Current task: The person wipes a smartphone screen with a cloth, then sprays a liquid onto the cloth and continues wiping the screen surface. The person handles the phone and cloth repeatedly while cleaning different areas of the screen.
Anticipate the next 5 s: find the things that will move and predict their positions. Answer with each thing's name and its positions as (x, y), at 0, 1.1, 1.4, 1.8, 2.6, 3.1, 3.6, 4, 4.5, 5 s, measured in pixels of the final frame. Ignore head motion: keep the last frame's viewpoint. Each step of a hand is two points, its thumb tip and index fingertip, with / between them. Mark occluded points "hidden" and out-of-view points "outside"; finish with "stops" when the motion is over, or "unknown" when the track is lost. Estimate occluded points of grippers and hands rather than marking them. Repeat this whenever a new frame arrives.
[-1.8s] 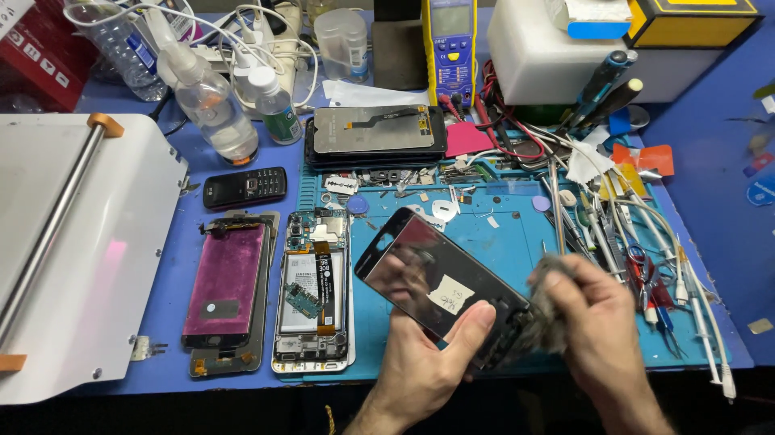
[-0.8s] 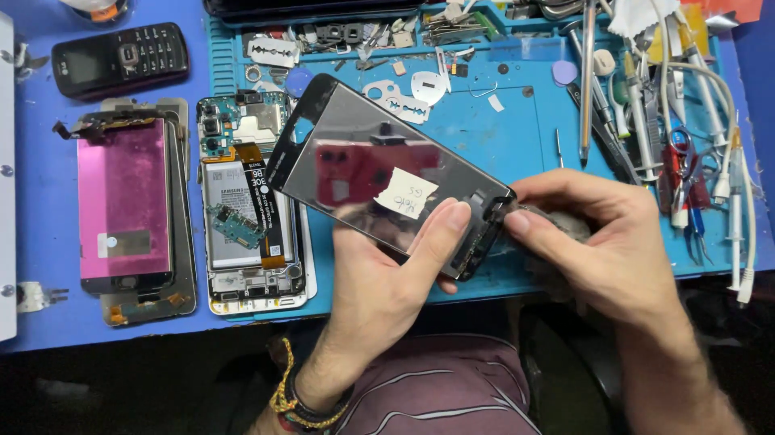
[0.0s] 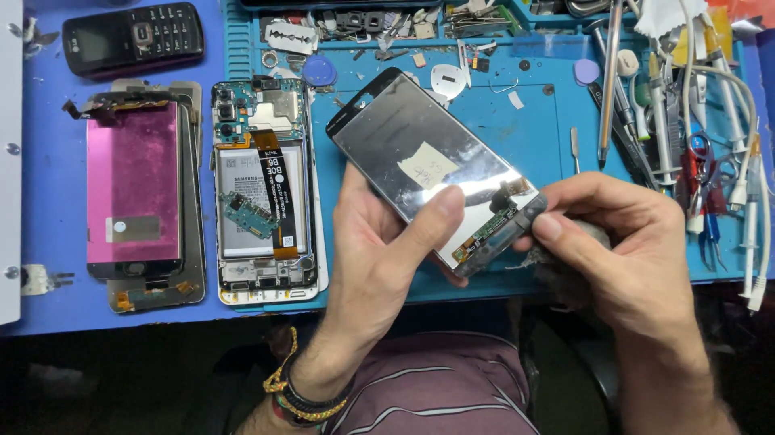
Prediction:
cracked black smartphone screen: (434, 173) (416, 145) (422, 153) (461, 141) (461, 119) (466, 114) (501, 111) (478, 130) (475, 117) (474, 107)
grey cleaning cloth: (572, 260) (564, 225) (563, 221) (570, 253) (589, 233) (685, 207) (596, 217) stops
left hand: (453, 207)/(426, 144) (471, 218)/(405, 125) (481, 227)/(419, 132) (470, 208)/(418, 120) (486, 226)/(428, 119) (486, 226)/(438, 125) (503, 237)/(489, 152) (496, 238)/(458, 138) (495, 235)/(451, 140) (496, 237)/(452, 139)
right hand: (539, 228)/(536, 208) (523, 214)/(514, 196) (511, 217)/(504, 204) (542, 200)/(538, 181) (540, 238)/(554, 192) (635, 185)/(662, 156) (547, 235)/(566, 152) (559, 218)/(570, 154) (558, 229)/(602, 159) (560, 230)/(603, 173)

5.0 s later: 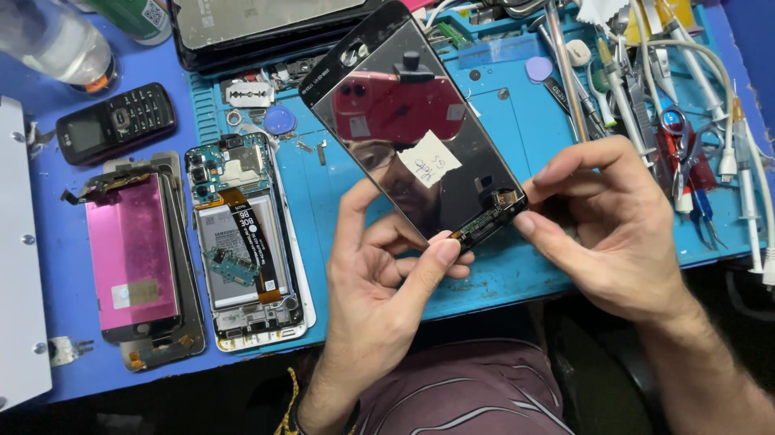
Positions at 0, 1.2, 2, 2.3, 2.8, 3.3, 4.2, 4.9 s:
cracked black smartphone screen: (414, 133) (419, 151) (464, 254) (458, 241) (478, 286) (396, 254) (419, 282) (422, 264)
grey cleaning cloth: (555, 215) (555, 215) (555, 215) (550, 220) (543, 229) (536, 237) (540, 249) (570, 241)
left hand: (449, 252)/(395, 166) (453, 258)/(432, 224) (448, 281)/(451, 273) (451, 277)/(454, 270) (475, 271)/(499, 220) (449, 297)/(386, 197) (387, 289)/(402, 232) (363, 263)/(328, 245)
right hand: (528, 233)/(556, 173) (526, 221)/(529, 181) (530, 220)/(515, 211) (514, 232)/(511, 206) (506, 237)/(489, 220) (533, 260)/(531, 202) (491, 266)/(498, 237) (514, 256)/(515, 237)

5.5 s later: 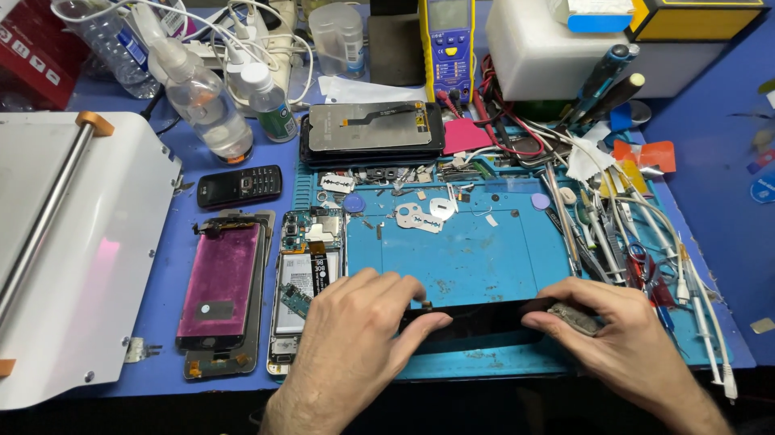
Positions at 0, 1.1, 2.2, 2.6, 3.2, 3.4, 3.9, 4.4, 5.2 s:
cracked black smartphone screen: (477, 323) (472, 318) (459, 319) (454, 310) (428, 295) stops
grey cleaning cloth: (574, 319) (574, 318) (563, 322) (545, 305) (600, 316) (556, 383) (348, 389) outside (387, 424)
clear spray bottle: (203, 101) (203, 101) (203, 101) (203, 101) (203, 101) (203, 101) (203, 101) (196, 118) outside
left hand: (441, 317)/(411, 310) (442, 316)/(420, 312) (417, 314)/(415, 276) (408, 304)/(400, 279) (399, 313)/(399, 282) (454, 405)/(447, 362) (356, 413)/(335, 393) outside (361, 432)/(385, 358)
right hand: (532, 326)/(533, 311) (531, 321)/(536, 303) (522, 320)/(532, 300) (507, 303)/(520, 276) (551, 298)/(573, 265) (568, 376)/(593, 332) (392, 326)/(388, 280) (134, 79)/(168, 17) (631, 378)/(608, 288)

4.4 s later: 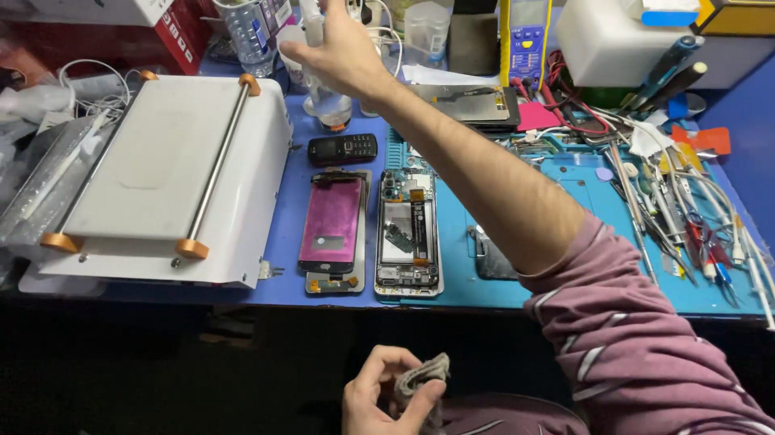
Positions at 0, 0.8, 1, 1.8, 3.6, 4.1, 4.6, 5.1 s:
grey cleaning cloth: (423, 384) (526, 337) (556, 325) (451, 361) (466, 369) (556, 316) (592, 336) (560, 332)
clear spray bottle: (327, 85) (712, 341) (693, 397) (542, 411) hidden hidden hidden hidden
left hand: (437, 389)/(417, 370) (520, 330)/(507, 293) (555, 320)/(573, 277) (433, 355)/(448, 328) (477, 377)/(447, 359) (556, 334)/(541, 297) (562, 342)/(559, 313) (518, 338)/(510, 329)
right hand: (285, 47)/outside outside/(741, 226) (724, 378)/(662, 329) (539, 396)/(487, 383) unknown

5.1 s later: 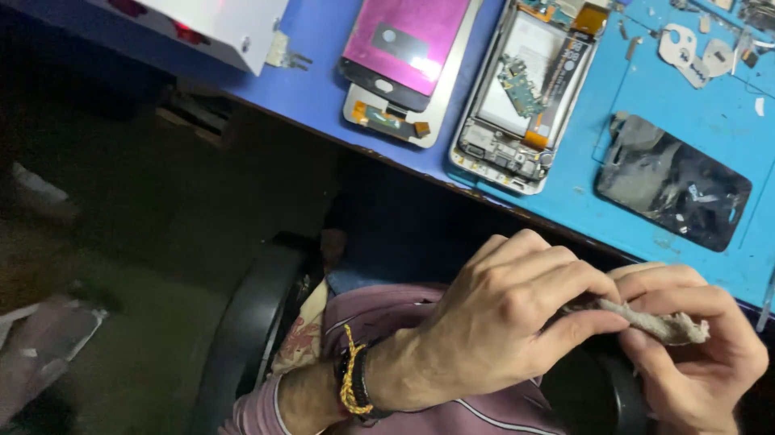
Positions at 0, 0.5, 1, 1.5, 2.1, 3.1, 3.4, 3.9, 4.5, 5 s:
grey cleaning cloth: (654, 323) (668, 326) outside (716, 220) (732, 168) (731, 197) (724, 217) (746, 187) (731, 150) (689, 158)
left hand: (618, 324)/(608, 305) (653, 318)/(634, 298) (731, 325)/(760, 309) (691, 277)/(710, 228) (677, 236)/(684, 232) (685, 244)/(694, 226) (693, 255)/(691, 226) (687, 262)/(691, 226) (672, 243)/(699, 229) (655, 259)/(683, 244)
right hand: (623, 332)/(640, 311) (650, 345)/(640, 328) outside (714, 278)/(727, 213) (733, 242)/(739, 170) (735, 260)/(747, 199) (741, 274)/(742, 213) (747, 248)/(752, 194) (742, 216)/(736, 156) (711, 223)/(700, 159)

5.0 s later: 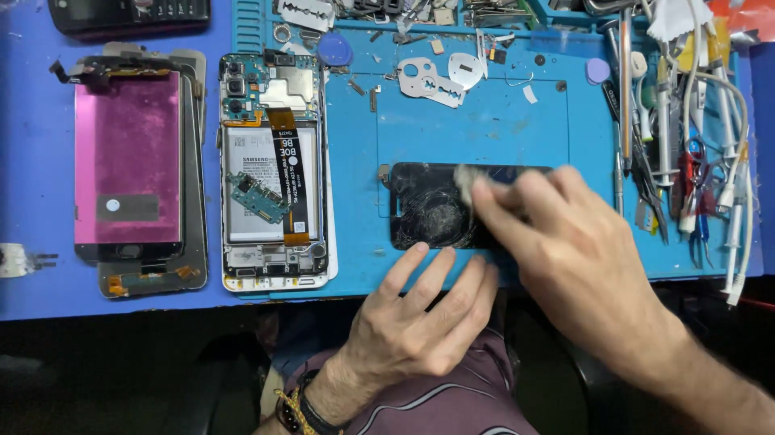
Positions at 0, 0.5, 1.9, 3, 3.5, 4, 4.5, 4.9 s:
grey cleaning cloth: (469, 184) (472, 221) (434, 240) (406, 196) (401, 192) (403, 185) (433, 209) (406, 179)
left hand: (479, 289)/(495, 267) (485, 277)/(495, 274) (483, 288)/(490, 284) stops
right hand: (513, 236)/(475, 184) (503, 258)/(475, 201) (475, 256)/(437, 226) (454, 241)/(406, 196) (455, 235)/(402, 193) (458, 233)/(407, 192) (480, 244)/(428, 203) (465, 216)/(413, 179)

